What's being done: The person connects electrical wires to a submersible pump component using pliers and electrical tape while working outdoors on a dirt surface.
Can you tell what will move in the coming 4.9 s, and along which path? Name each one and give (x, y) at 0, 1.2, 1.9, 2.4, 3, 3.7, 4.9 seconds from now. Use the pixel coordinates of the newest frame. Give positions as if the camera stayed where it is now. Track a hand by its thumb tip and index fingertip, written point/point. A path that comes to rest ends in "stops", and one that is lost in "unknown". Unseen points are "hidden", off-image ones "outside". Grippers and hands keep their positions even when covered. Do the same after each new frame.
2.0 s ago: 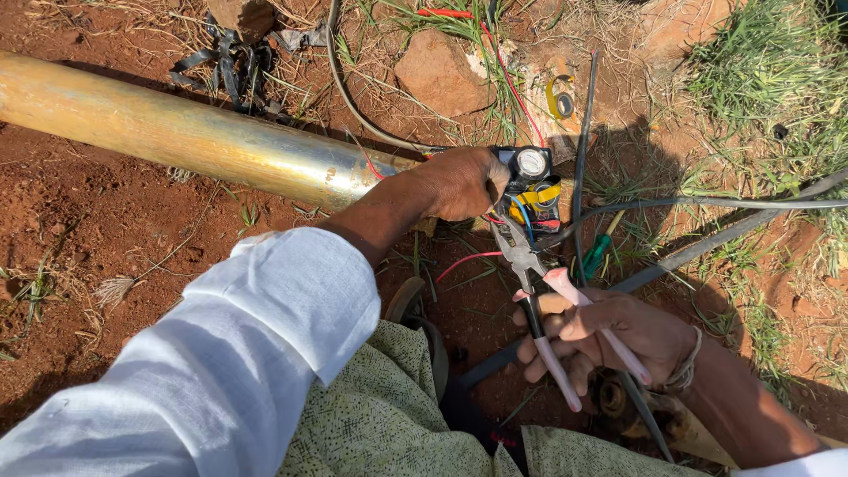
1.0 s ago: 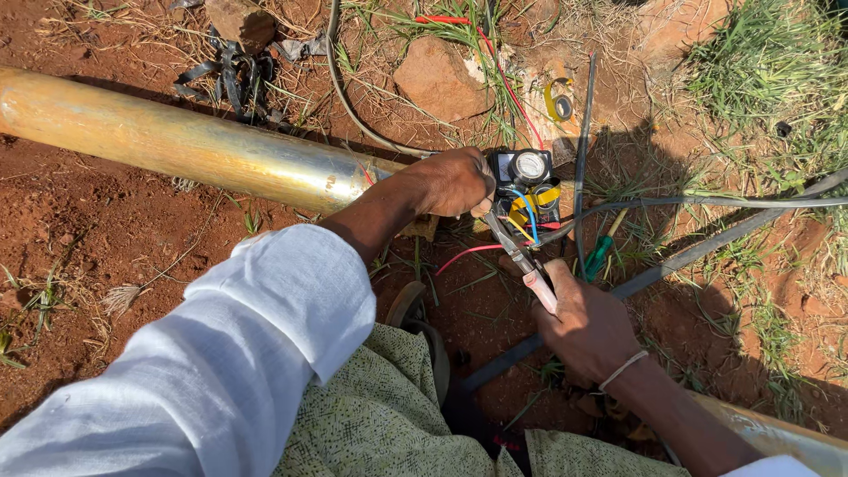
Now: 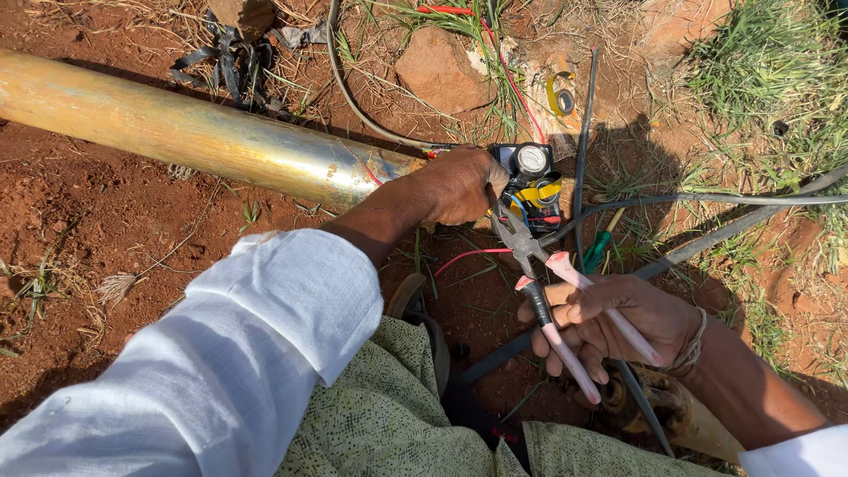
pink-handled pliers: (545, 272) (530, 266) (536, 278) (531, 266) (515, 295) (556, 243) (564, 242)
grey cable with red, yellow and blue wires: (543, 240) (545, 238) (538, 245) (545, 237) (542, 240) (574, 212) (581, 206)
right hand: (568, 307)/(527, 317) (538, 297)/(550, 265) (564, 304)/(519, 313) (548, 302)/(557, 263) (507, 335)/(500, 287) (584, 267)/(553, 270) (585, 258)/(554, 273)

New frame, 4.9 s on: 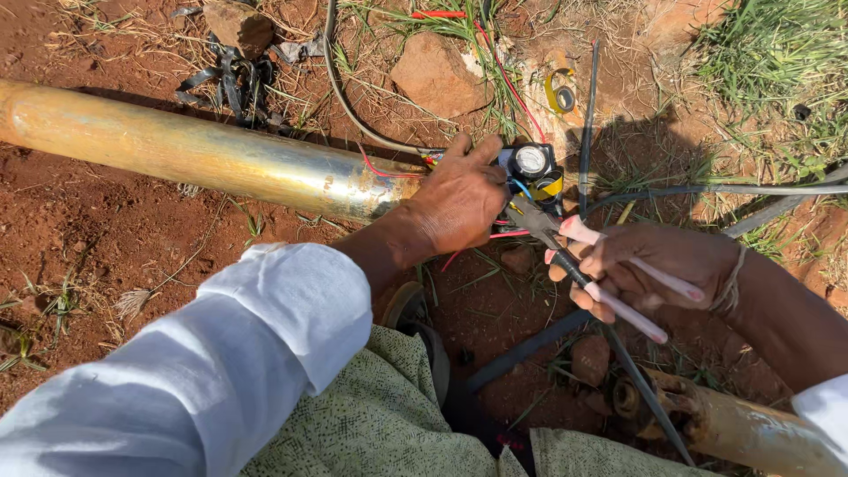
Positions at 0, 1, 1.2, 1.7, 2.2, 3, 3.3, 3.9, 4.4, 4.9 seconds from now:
pink-handled pliers: (566, 249) (510, 270) (544, 257) (519, 267) (529, 278) (519, 292) (524, 297) (542, 305) (544, 309) (541, 294)
grey cable with red, yellow and blue wires: (583, 211) (549, 233) (553, 229) (544, 232) (544, 236) (516, 252) (510, 240) (532, 234) (547, 260) (580, 253)
left hand: (482, 225)/(478, 215) (496, 217)/(489, 206) (478, 228)/(474, 216) (493, 202)/(491, 206) (481, 231)/(482, 214) (462, 228)/(464, 227) (454, 210)/(451, 215) (475, 203)/(466, 205) (500, 226)/(485, 224) (515, 207)/(519, 220)
right hand: (588, 265)/(557, 280) (496, 305)/(486, 280) (560, 288)/(528, 285) (511, 306)/(499, 267) (530, 306)/(504, 291) (519, 314)/(510, 324) (518, 316)/(514, 318) (528, 329)/(529, 335) (534, 349)/(521, 325) (524, 334)/(517, 320)

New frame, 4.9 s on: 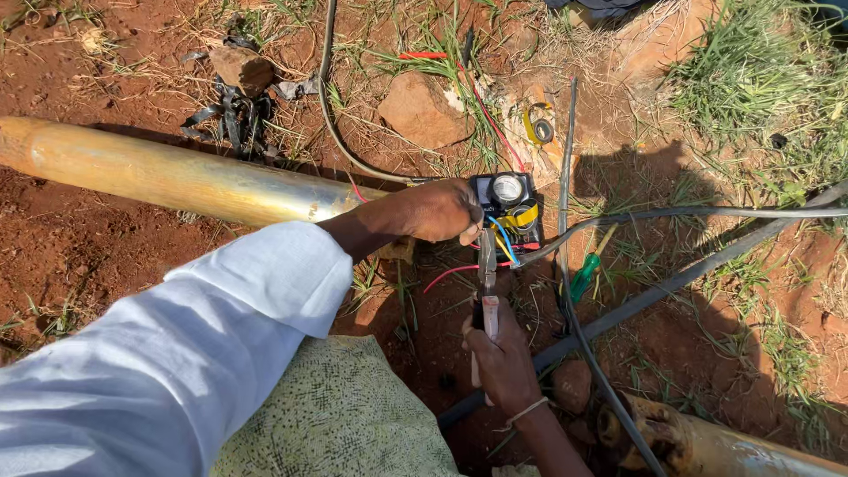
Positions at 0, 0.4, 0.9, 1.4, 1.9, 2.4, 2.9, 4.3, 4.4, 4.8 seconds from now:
pink-handled pliers: (486, 295) (505, 260) (473, 291) (510, 277) (533, 268) (525, 263) (525, 272) (532, 321) (513, 342) (480, 336)
grey cable with red, yellow and blue wires: (522, 261) (526, 237) (506, 243) (507, 246) (487, 258) stops
left hand: (465, 221)/(470, 232) (436, 238)/(451, 221) (452, 213)/(458, 227) (428, 248)/(447, 236) (445, 237)/(456, 234) (451, 235)/(460, 237) (452, 226)/(460, 231) (451, 235)/(460, 234) (456, 232)/(462, 229) (453, 224)/(468, 229)
right hand: (469, 330)/(467, 320) (513, 267)/(488, 276) (456, 318)/(456, 287) (513, 283)/(487, 295) (550, 303)/(552, 247) (541, 290)/(543, 236) (536, 297)/(540, 260) (530, 353)/(526, 336) (515, 363)/(515, 324) (468, 247)/(488, 232)

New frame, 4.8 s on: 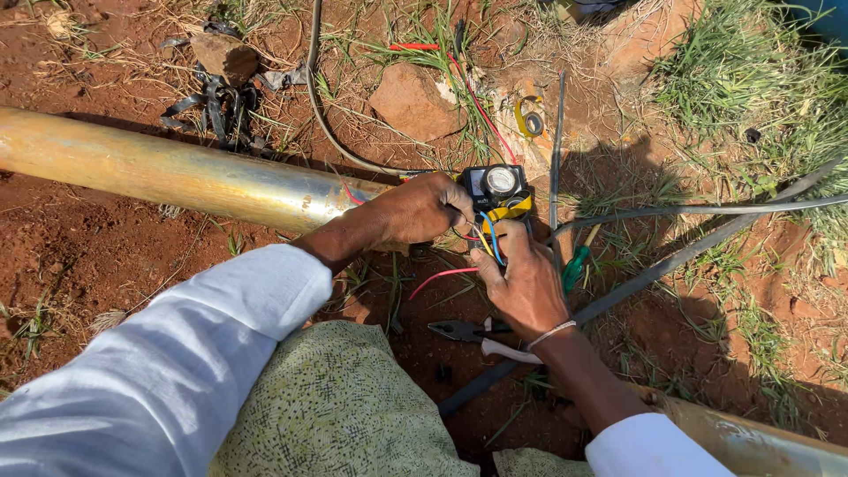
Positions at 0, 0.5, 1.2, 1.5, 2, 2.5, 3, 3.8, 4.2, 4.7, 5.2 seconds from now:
grey cable with red, yellow and blue wires: (501, 264) (503, 269) (501, 296) (500, 301) (510, 271) (521, 259) (523, 262) (523, 258) (523, 260) (519, 263) (497, 239)
left hand: (456, 223)/(472, 228) (420, 241)/(432, 214) (422, 229)/(424, 203) (423, 225)/(425, 204) (419, 233)/(422, 203) (415, 235)/(425, 197) (389, 231)/(382, 212) (333, 194)/(335, 173) (450, 240)/(473, 217) (444, 247)/(447, 242) (460, 233)/(465, 217)
right hand: (477, 251)/(497, 232) (487, 271)/(497, 273) (477, 290)/(491, 308) (479, 296)/(484, 303) (520, 275)/(504, 286) (518, 269)/(514, 276) (525, 258)/(512, 274) (526, 261)/(510, 261) (523, 265)/(510, 259) (492, 258)/(499, 233) (505, 243)/(505, 234)

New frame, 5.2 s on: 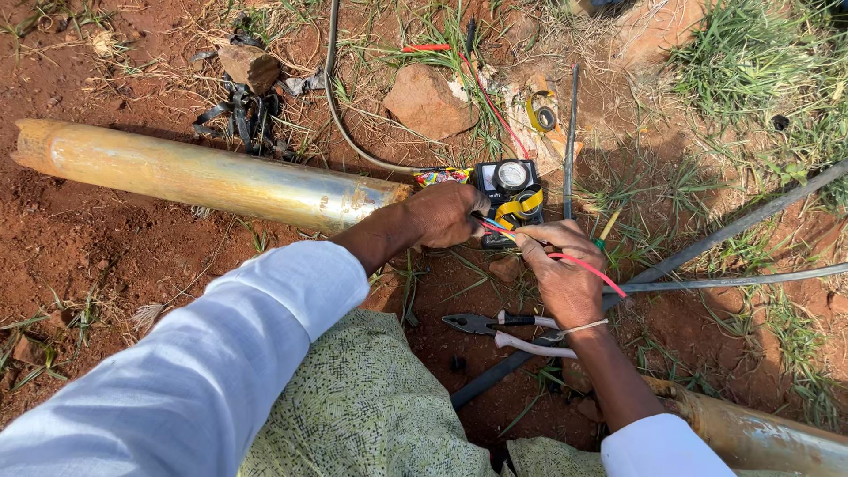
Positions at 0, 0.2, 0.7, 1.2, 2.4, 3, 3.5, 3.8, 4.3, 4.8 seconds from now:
pink-handled pliers: (505, 331) (505, 331) (505, 331) (497, 333) (556, 282) (551, 258) (573, 243) (568, 246) stops
grey cable with red, yellow and blue wires: (514, 237) (516, 239) (526, 241) (542, 269) (540, 261) (534, 269) (544, 264) stops
left hand: (478, 233)/(483, 217) (480, 245)/(494, 227) (482, 223)/(488, 234) (487, 234)/(487, 230) (494, 230)/(499, 223) (492, 231)/(492, 222) (482, 247)/(492, 242) (478, 250)/(508, 236) (461, 244)/(476, 234) (483, 234)/(494, 215)
right hand: (521, 241)/(521, 232) (519, 243)/(519, 234) (528, 243)/(532, 228) (518, 375)/(522, 315) (553, 333)/(572, 302) (528, 277)/(542, 258) (547, 262)/(559, 247) (548, 264)/(561, 256) (549, 270)/(560, 259) (547, 271)/(562, 259)

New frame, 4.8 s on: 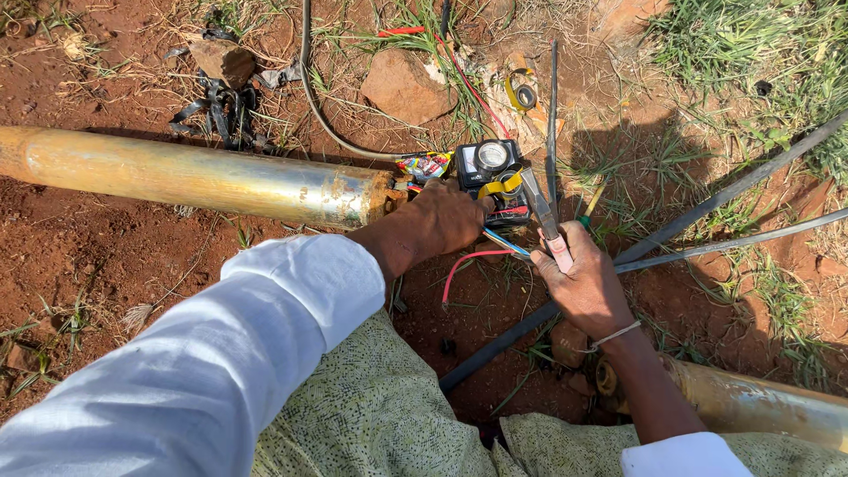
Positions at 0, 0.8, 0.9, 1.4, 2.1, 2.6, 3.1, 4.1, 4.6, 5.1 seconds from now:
pink-handled pliers: (551, 232) (533, 226) (532, 225) (522, 229) (531, 225) (529, 225) (541, 223) (537, 235) (512, 223) (506, 234)
grey cable with red, yellow and blue wires: (530, 254) (508, 244) (508, 245) (499, 248) (508, 244) (504, 240) (522, 253) (525, 266) (506, 257) (486, 255)
left hand: (471, 222)/(481, 202) (469, 232)/(471, 233) (468, 235)/(469, 233) (463, 243)/(473, 231) (446, 220)/(460, 217) (463, 227)/(472, 223) (474, 231)/(480, 214) (489, 202)/(489, 204) (485, 205)/(487, 204) (477, 197)/(491, 197)
right hand: (535, 254)/(551, 242) (505, 249)/(545, 245) (504, 252)/(541, 244) (501, 249)/(540, 259) (511, 241)/(547, 255) (507, 241)/(542, 247) (524, 233)/(550, 245) (538, 286)/(568, 223) (509, 263)/(533, 231) (502, 277)/(498, 248)

